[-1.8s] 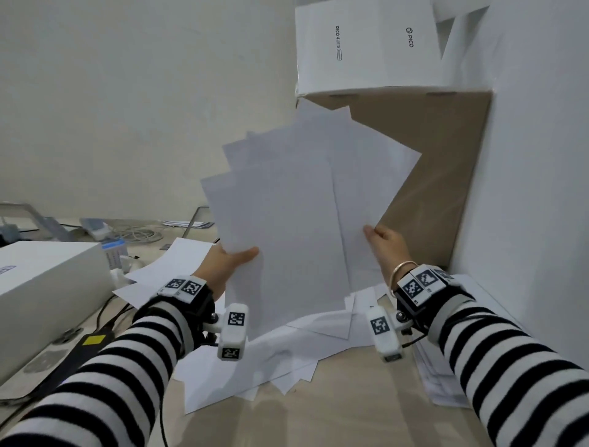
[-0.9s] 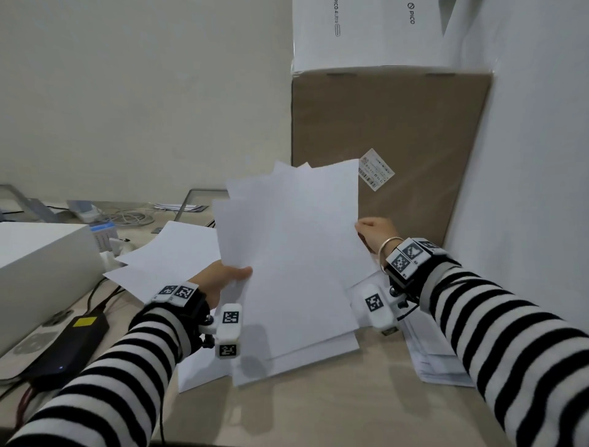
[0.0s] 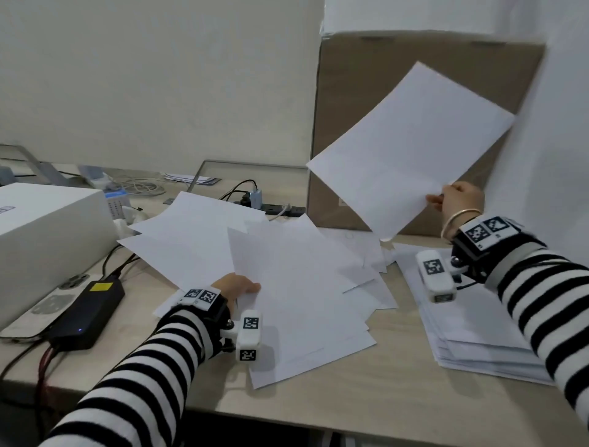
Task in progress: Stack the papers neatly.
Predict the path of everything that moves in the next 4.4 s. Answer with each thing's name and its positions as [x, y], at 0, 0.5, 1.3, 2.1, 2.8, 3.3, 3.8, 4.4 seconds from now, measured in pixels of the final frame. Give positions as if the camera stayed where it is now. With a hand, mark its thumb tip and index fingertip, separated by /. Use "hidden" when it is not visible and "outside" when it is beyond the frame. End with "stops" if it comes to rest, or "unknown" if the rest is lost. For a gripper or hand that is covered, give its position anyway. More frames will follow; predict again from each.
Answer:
bunch of white paper sheets: [299, 300] [303, 290] [323, 197] [316, 273] [327, 206] [308, 219] [281, 271] [332, 238]
left hand: [260, 289]/[251, 286] [267, 267]/[264, 284] [267, 224]/[269, 214] [281, 259]/[276, 267] [283, 223]/[283, 214] [265, 240]/[264, 234] [244, 267]/[245, 267] [298, 248]/[297, 237]
right hand: [450, 189]/[444, 187] [361, 264]/[357, 263] [397, 188]/[396, 190] [366, 279]/[362, 279] [393, 204]/[388, 197] [431, 208]/[426, 207] [434, 219]/[429, 213] [372, 248]/[379, 240]

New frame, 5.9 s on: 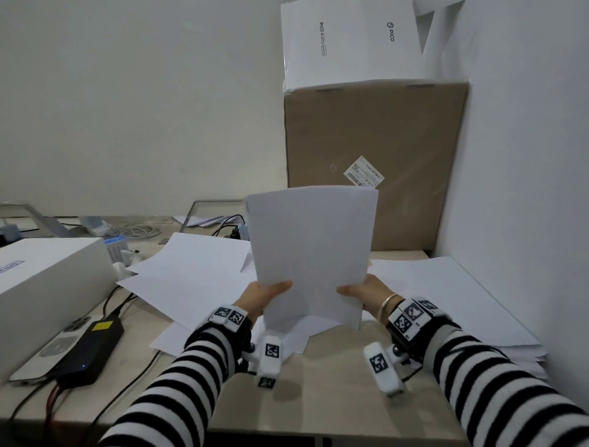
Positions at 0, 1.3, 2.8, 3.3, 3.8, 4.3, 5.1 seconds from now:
bunch of white paper sheets: [313, 256] [435, 294] stops
large fanned bunch of white paper sheets: [198, 281] [198, 281] [256, 296] [259, 289] [263, 292] [255, 303] [276, 309]
left hand: [295, 282]/[286, 279] [357, 310]/[347, 297] [216, 278]/[201, 271] [217, 292]/[208, 285] [217, 281]/[210, 286] [200, 297]/[185, 302] [235, 306]/[228, 310]
right hand: [334, 289]/[336, 280] [474, 324]/[472, 303] [344, 319]/[350, 322] [339, 318]/[339, 306] [330, 328]/[331, 312] [330, 327]/[333, 314] [337, 312]/[340, 314]

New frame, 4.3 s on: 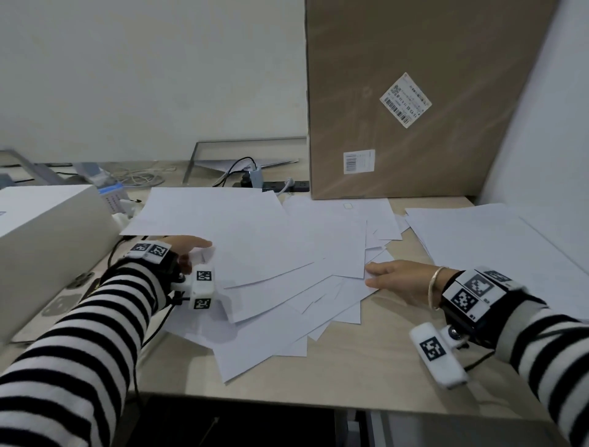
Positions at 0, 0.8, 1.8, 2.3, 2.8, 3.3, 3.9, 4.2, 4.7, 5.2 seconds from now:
large fanned bunch of white paper sheets: [276, 258] [303, 264] [306, 244] [313, 248] [314, 244] [313, 245] [353, 199] [428, 163] [360, 207] [333, 210]
left hand: [212, 250]/[195, 256] [253, 261]/[244, 265] [226, 251]/[218, 274] [259, 262]/[249, 271] [273, 270]/[265, 279] [236, 235]/[232, 237] [175, 231]/[158, 233] [191, 281]/[188, 276] [241, 247]/[256, 272] [275, 249]/[284, 246]
right hand: [365, 284]/[365, 269] [373, 268]/[375, 269] [378, 266]/[373, 247] [368, 242]/[359, 253] [358, 260]/[361, 251] [359, 262]/[377, 252] [400, 247]/[407, 237] [437, 224]/[446, 217] [422, 253]/[418, 237] [390, 250]/[384, 235]

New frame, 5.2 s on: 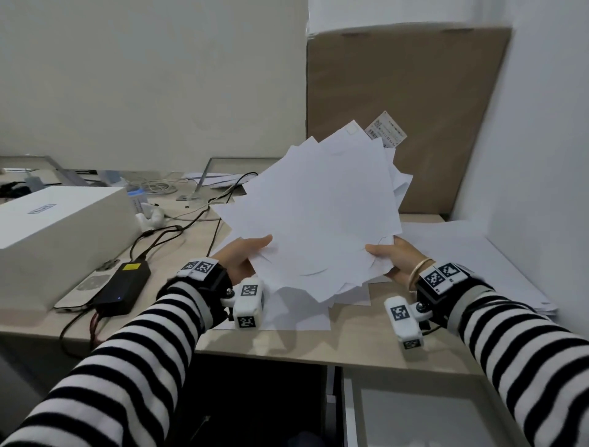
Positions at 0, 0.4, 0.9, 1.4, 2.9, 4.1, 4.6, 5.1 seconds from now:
large fanned bunch of white paper sheets: [320, 214] [311, 214] [307, 180] [306, 196] [315, 227] [310, 236] [311, 233] [316, 226]
left hand: [273, 242]/[280, 241] [259, 237]/[258, 230] [262, 189]/[264, 190] [272, 207]/[270, 200] [256, 221]/[241, 215] [244, 222]/[245, 217] [217, 219]/[217, 222] [250, 228]/[253, 232]
right hand: [364, 249]/[361, 238] [368, 227]/[365, 226] [363, 193]/[364, 194] [355, 199]/[360, 205] [366, 246]/[367, 242] [364, 259]/[367, 252] [369, 259]/[374, 255] [360, 253]/[363, 245]

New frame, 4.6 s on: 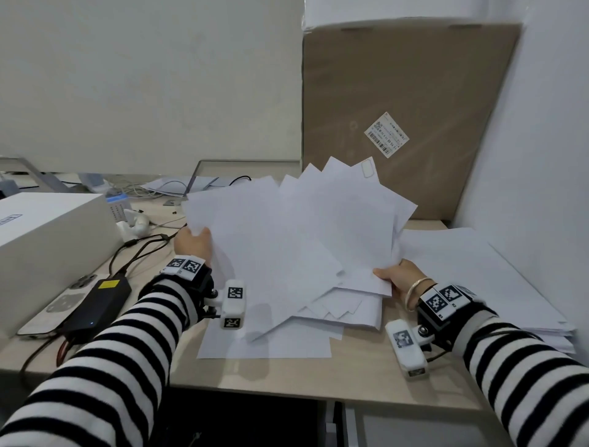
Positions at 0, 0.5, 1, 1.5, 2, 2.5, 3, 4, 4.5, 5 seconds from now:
large fanned bunch of white paper sheets: [308, 244] [314, 237] [319, 237] [312, 197] [316, 204] [304, 204] [307, 222] [307, 269] [318, 252] [419, 166]
left hand: [205, 230]/[205, 233] [241, 239]/[245, 244] [230, 225]/[196, 242] [251, 219]/[250, 210] [264, 218]/[257, 216] [259, 229]/[254, 214] [249, 230]/[243, 231] [251, 267]/[243, 267] [238, 271]/[235, 269] [228, 276]/[214, 275]
right hand: [370, 272]/[375, 266] [361, 267]/[364, 257] [373, 267]/[370, 261] [364, 245]/[360, 243] [366, 228]/[367, 225] [355, 220]/[358, 216] [369, 225]/[366, 227] [378, 222]/[382, 232] [427, 199]/[428, 207] [496, 187]/[494, 187]

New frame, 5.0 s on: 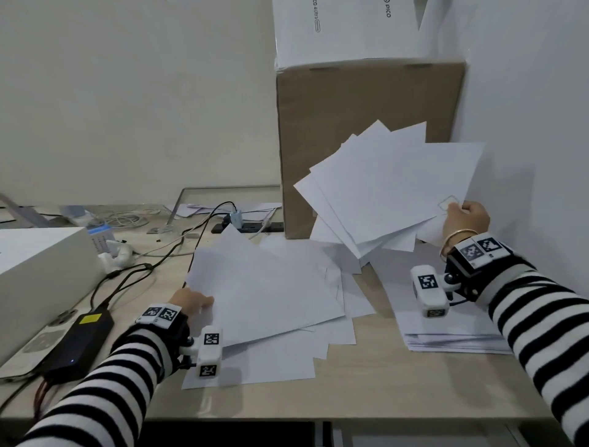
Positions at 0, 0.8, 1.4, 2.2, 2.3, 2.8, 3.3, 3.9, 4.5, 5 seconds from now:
large fanned bunch of white paper sheets: [387, 189] [297, 272] [265, 280] [284, 295] [278, 288] [278, 227] [286, 260] [282, 249] [291, 248] [299, 253]
left hand: [212, 302]/[198, 302] [235, 264]/[213, 285] [209, 288]/[204, 294] [229, 302]/[220, 301] [226, 299]/[218, 299] [220, 251]/[223, 244] [232, 258]/[234, 259] [235, 265]/[235, 259] [228, 218]/[207, 201] [243, 253]/[217, 241]
right hand: [455, 206]/[454, 205] [360, 240]/[363, 247] [403, 225]/[406, 236] [337, 291]/[338, 286] [340, 289]/[344, 274] [336, 244]/[334, 236] [344, 264]/[344, 248] [332, 266]/[331, 256] [333, 256]/[340, 253] [341, 255]/[342, 252]

